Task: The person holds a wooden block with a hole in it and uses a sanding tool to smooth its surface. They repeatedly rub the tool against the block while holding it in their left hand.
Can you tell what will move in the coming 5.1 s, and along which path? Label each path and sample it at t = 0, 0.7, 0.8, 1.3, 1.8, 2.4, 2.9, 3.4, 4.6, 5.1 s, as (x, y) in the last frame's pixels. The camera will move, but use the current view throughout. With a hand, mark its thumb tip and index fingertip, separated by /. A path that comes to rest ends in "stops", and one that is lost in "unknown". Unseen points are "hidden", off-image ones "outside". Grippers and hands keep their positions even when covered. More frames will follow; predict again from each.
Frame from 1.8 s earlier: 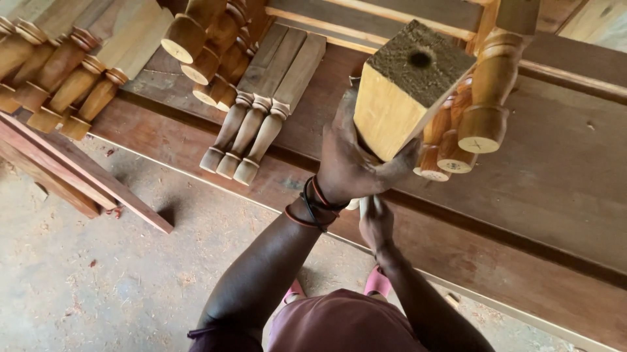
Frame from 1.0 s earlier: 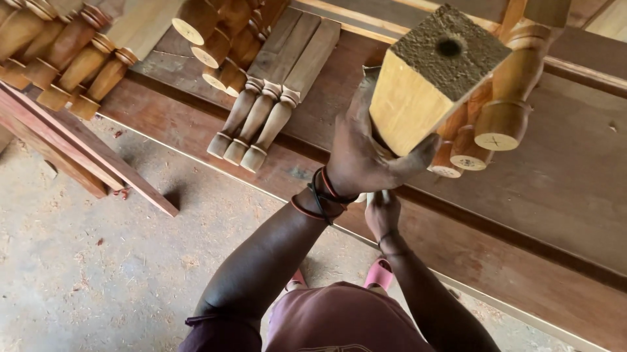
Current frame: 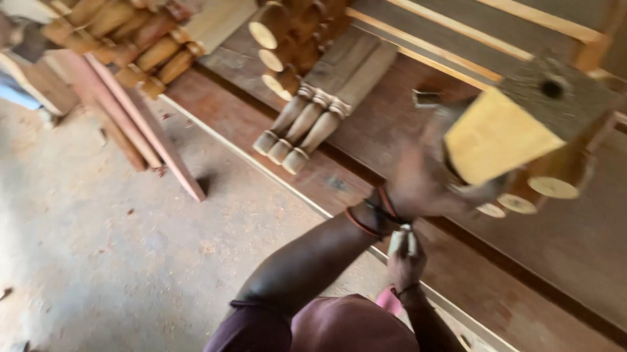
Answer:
square wooden leg with a hole in its end: (509, 127) (491, 155) (492, 167) (436, 121) (505, 116) (531, 116) (487, 106) (475, 106) (462, 96) (460, 97)
folded grey-green sandpaper: (398, 240) (411, 222) (413, 220) (423, 206) (420, 212) (418, 238) (414, 225) hidden (418, 209) (416, 204)
left hand: (501, 174)/(481, 116) (488, 214)/(471, 137) (476, 226)/(469, 150) (468, 165)/(391, 100) (537, 151)/(472, 92) (562, 154)/(490, 85) (533, 141)/(454, 80) (523, 131)/(447, 77) (514, 126)/(435, 73) (510, 126)/(427, 71)
right hand: (402, 231)/(406, 222) (405, 187)/(410, 181) (412, 179)/(415, 175) (425, 213)/(418, 217) (411, 214)/(409, 211) (419, 230)/(416, 222) (416, 216)/(414, 216) (413, 204)/(415, 205) (417, 203)/(416, 201) (412, 196)/(410, 193)

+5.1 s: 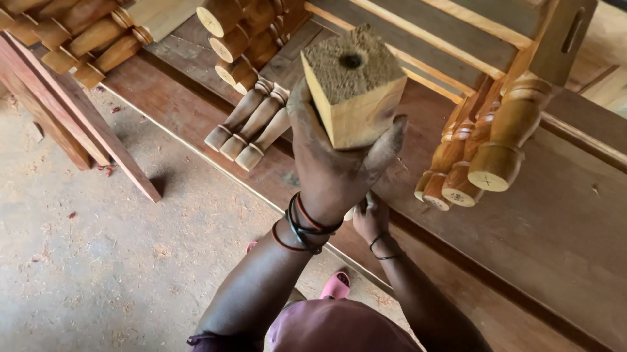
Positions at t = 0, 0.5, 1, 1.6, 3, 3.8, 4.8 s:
square wooden leg with a hole in its end: (355, 102) (351, 92) (337, 104) (335, 101) (338, 105) (333, 88) (340, 117)
folded grey-green sandpaper: (362, 203) (360, 206) (377, 170) (364, 214) (380, 199) (363, 196) (376, 184)
left hand: (404, 131)/(321, 75) (401, 121)/(315, 69) (391, 125)/(301, 78) (390, 124)/(301, 84) (395, 133)/(319, 80) (387, 112)/(305, 72) (391, 158)/(324, 82)
right hand: (358, 196)/(357, 192) (358, 199)/(357, 202) (372, 176)/(374, 176) (364, 211)/(364, 206) (383, 207)/(382, 210) (362, 199)/(362, 193) (373, 185)/(372, 187)

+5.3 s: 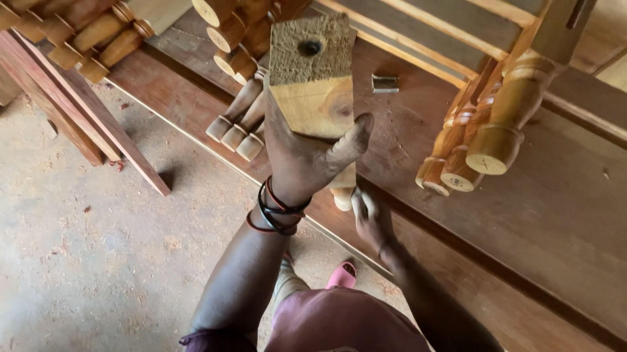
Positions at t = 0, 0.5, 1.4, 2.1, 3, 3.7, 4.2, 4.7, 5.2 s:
square wooden leg with a hole in its end: (315, 96) (341, 97) (323, 99) (306, 94) (302, 93) (313, 94) (319, 82) (305, 93) (284, 114)
folded grey-green sandpaper: (357, 201) (357, 212) (359, 207) (361, 203) (360, 188) (360, 205) (356, 200) (356, 205) (357, 211)
left hand: (369, 129)/(319, 79) (388, 128)/(324, 66) (369, 131)/(307, 70) (360, 124)/(297, 71) (354, 118)/(291, 73) (361, 125)/(290, 70) (368, 110)/(290, 61) (351, 128)/(288, 74) (326, 149)/(297, 107)
right hand: (355, 200)/(355, 196) (359, 211)/(359, 205) (359, 206)/(359, 204) (361, 202)/(360, 199) (355, 187)/(356, 178) (358, 207)/(358, 205) (355, 193)/(355, 190) (356, 181)/(357, 176) (360, 209)/(359, 208)

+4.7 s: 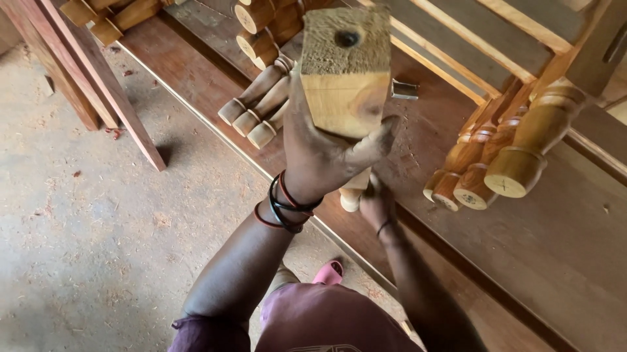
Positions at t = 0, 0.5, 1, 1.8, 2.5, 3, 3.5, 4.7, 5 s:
square wooden leg with a hole in its end: (347, 86) (319, 106) (325, 106) (330, 113) (346, 104) (353, 110) (339, 107) (345, 112) (346, 111)
left hand: (390, 130)/(331, 62) (359, 149)/(334, 100) (363, 151)/(334, 98) (369, 156)/(342, 101) (381, 154)/(355, 99) (393, 165)/(359, 96) (382, 151)/(356, 104) (394, 150)/(363, 108) (391, 153)/(367, 110)
right hand: (366, 180)/(366, 175) (366, 210)/(365, 208) (365, 207)/(366, 202) (367, 212)/(366, 207) (362, 194)/(360, 191) (362, 207)/(362, 202) (366, 208)/(365, 203) (362, 194)/(363, 189) (364, 214)/(365, 209)

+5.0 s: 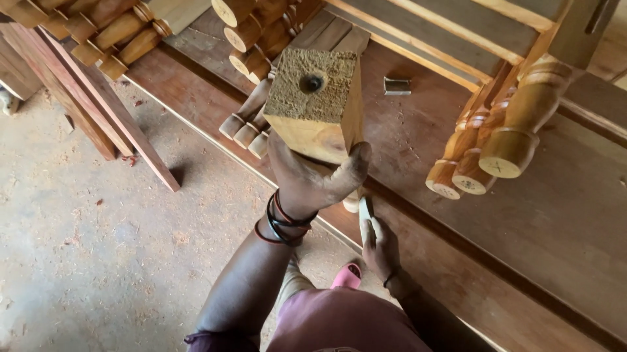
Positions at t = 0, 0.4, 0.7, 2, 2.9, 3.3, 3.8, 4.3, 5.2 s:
square wooden leg with a hole in its end: (319, 117) (317, 125) (320, 132) (317, 124) (314, 123) (309, 120) (301, 111) (308, 113) (297, 143)
folded grey-green sandpaper: (365, 214) (374, 171) (367, 215) (363, 210) (366, 207) (369, 211) (372, 207) (363, 210) (392, 179)
left hand: (366, 151)/(339, 114) (355, 167)/(299, 96) (354, 171)/(315, 104) (351, 164)/(319, 105) (352, 158)/(324, 105) (349, 157)/(317, 103) (343, 141)/(316, 103) (350, 144)/(315, 98) (326, 186)/(306, 121)
right hand: (365, 216)/(367, 211) (376, 175)/(377, 177) (370, 217)/(370, 211) (364, 210)/(364, 205) (366, 204)/(366, 200) (368, 214)/(369, 212) (374, 207)/(374, 204) (363, 212)/(363, 208) (397, 180)/(384, 184)

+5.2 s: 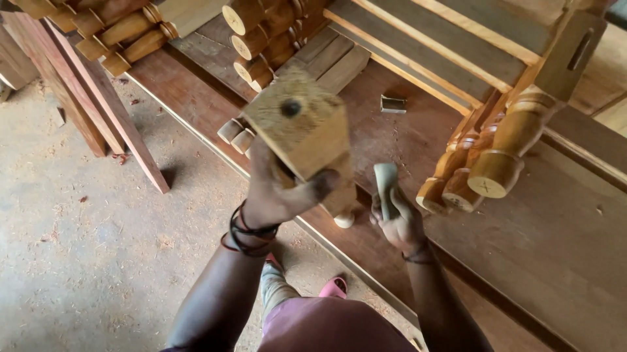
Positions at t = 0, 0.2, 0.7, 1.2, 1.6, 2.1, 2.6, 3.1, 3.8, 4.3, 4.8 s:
square wooden leg with a hole in its end: (306, 142) (292, 141) (323, 150) (344, 160) (336, 176) (287, 156) (263, 146) (275, 110) (304, 99) (322, 91) (323, 86)
folded grey-green sandpaper: (387, 188) (408, 204) (433, 228) (432, 238) (431, 270) (394, 271) (369, 261) (365, 217) (341, 221) stops
left hand: (330, 186)/(316, 122) (315, 176)/(294, 103) (345, 185)/(310, 94) (360, 204)/(347, 134) (343, 199)/(355, 145) (300, 168)/(310, 136) (325, 152)/(335, 106) (288, 142)/(283, 79) (327, 149)/(290, 76) (342, 136)/(317, 61) (342, 140)/(322, 68)
right hand: (392, 190)/(380, 193) (419, 207)/(401, 197) (453, 237)/(419, 215) (453, 241)/(420, 227) (431, 265)/(418, 258) (397, 268)/(391, 261) (376, 249)/(369, 240) (367, 213)/(363, 216) (344, 211)/(344, 218) (346, 206)/(343, 215) (349, 207)/(348, 205)

